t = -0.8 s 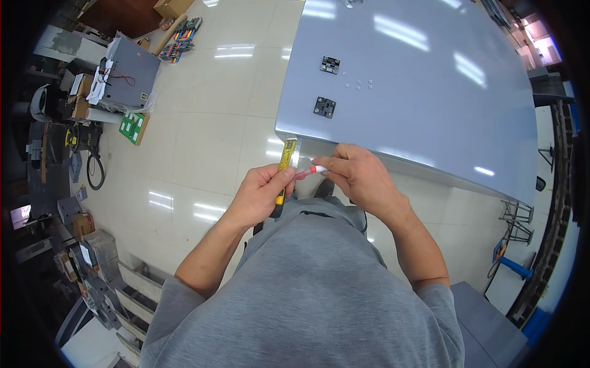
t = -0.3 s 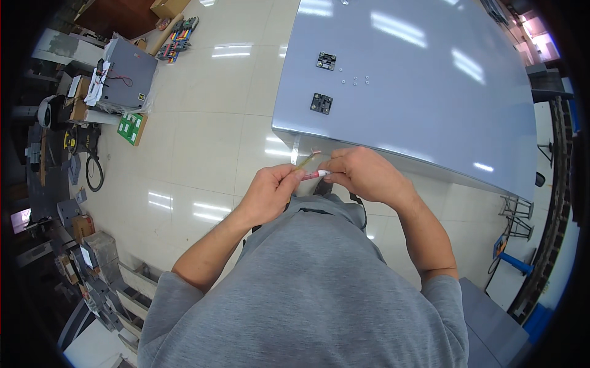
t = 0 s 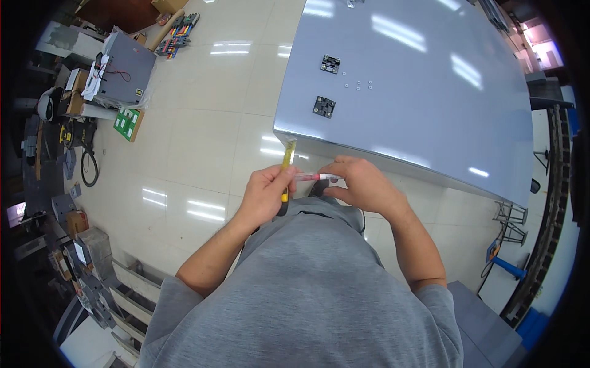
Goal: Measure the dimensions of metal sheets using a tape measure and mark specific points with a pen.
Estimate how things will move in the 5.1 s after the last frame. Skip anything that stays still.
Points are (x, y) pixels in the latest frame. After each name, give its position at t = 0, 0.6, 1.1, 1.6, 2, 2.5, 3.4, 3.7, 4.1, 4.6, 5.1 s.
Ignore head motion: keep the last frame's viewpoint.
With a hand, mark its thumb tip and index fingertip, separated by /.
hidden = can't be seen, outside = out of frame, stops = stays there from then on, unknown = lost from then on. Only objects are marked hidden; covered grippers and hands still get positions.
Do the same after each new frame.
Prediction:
yellow and black tape measure: (283, 201) (310, 191) (329, 202) (369, 161) (388, 146) (392, 147) (393, 147) (392, 146) (390, 149) (294, 103) (296, 114)
red and white marker pen: (316, 177) (364, 98) (316, 107) (370, 153) (384, 139) (387, 141) (382, 143) (380, 142) (376, 138) (392, 142) (281, 108)
left hand: (290, 170)/(298, 182) (314, 174)/(322, 185) (318, 181)/(327, 177) (348, 152)/(358, 150) (347, 138)/(353, 140) (343, 138)/(316, 137) (322, 130)/(283, 120) (286, 131)/(271, 123) (278, 123)/(272, 119) (281, 119)/(276, 117) (281, 116)/(275, 114)
right hand: (331, 187)/(324, 174) (337, 118)/(336, 116) (321, 106)/(321, 99) (369, 170)/(351, 139) (386, 161)/(368, 137) (391, 160)/(375, 139) (394, 160)/(379, 137) (393, 158)/(380, 137) (391, 159)/(383, 138) (389, 160)/(395, 143) (287, 122)/(298, 101)

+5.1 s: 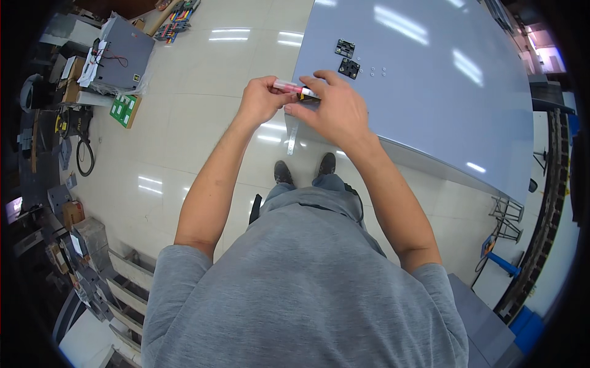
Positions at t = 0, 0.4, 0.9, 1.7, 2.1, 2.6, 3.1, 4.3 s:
yellow and black tape measure: (309, 97) (327, 103) (367, 116) (368, 124) (368, 131) (365, 135) (367, 127) (361, 147)
red and white marker pen: (295, 89) (316, 106) (349, 121) (355, 128) (352, 128) (351, 130) (353, 120) (348, 133)
left hand: (291, 99)/(285, 96) (292, 104)/(286, 102) (294, 102)/(288, 101) (298, 111)/(290, 108) (320, 115)/(295, 105) (327, 118)/(293, 105) (330, 120)/(290, 103) (324, 130)/(285, 114)
right hand: (301, 104)/(313, 83) (326, 115)/(332, 101) (371, 129)/(371, 116) (373, 140)/(368, 121) (373, 138)/(366, 124) (364, 142)/(363, 124) (352, 141)/(360, 115) (362, 158)/(352, 134)

